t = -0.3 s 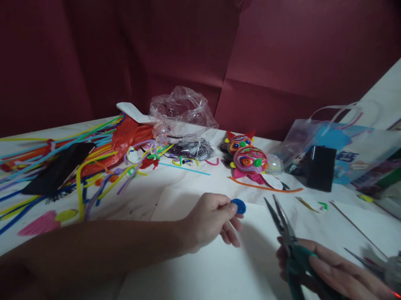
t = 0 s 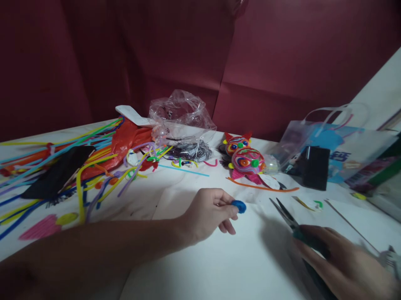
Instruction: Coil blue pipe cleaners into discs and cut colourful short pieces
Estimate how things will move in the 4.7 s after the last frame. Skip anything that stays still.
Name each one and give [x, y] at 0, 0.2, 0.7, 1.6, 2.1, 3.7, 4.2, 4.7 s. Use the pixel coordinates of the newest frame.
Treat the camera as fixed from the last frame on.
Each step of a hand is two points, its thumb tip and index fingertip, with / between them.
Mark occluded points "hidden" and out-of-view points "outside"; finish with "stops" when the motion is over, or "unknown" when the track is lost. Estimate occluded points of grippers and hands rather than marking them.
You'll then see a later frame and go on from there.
blue coiled pipe cleaner disc: [239, 206] [240, 206] [254, 234] [258, 238] [253, 235] [267, 220] [264, 222] [258, 229]
left hand: [240, 210]/[237, 211] [242, 212]/[240, 208] [243, 227]/[252, 229] [261, 240]/[249, 236] [259, 230]/[246, 229] [252, 292]/[260, 288] unknown

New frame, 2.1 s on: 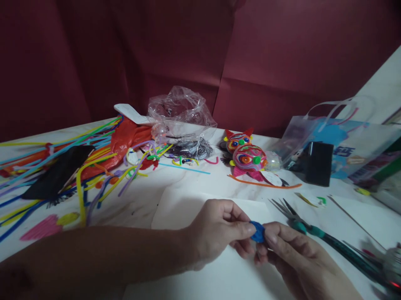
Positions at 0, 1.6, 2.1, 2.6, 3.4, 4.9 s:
blue coiled pipe cleaner disc: [256, 232] [270, 217] [267, 219] [261, 227] [251, 238] [250, 243]
left hand: [263, 228]/[249, 227] [256, 290]/[264, 286] unknown
right hand: [263, 227]/[262, 250] [276, 221]/[273, 233] [269, 225]/[271, 236] [264, 230]/[268, 245] [251, 248]/[259, 268] [282, 232]/[272, 228]

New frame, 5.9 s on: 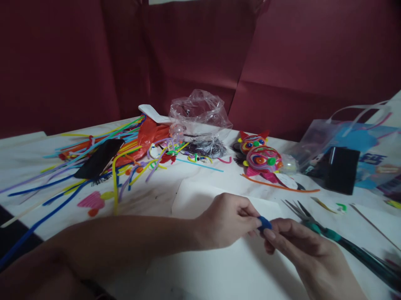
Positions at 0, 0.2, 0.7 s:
left hand: [263, 224]/[260, 226] [261, 227]/[259, 230] [261, 235]/[259, 241]

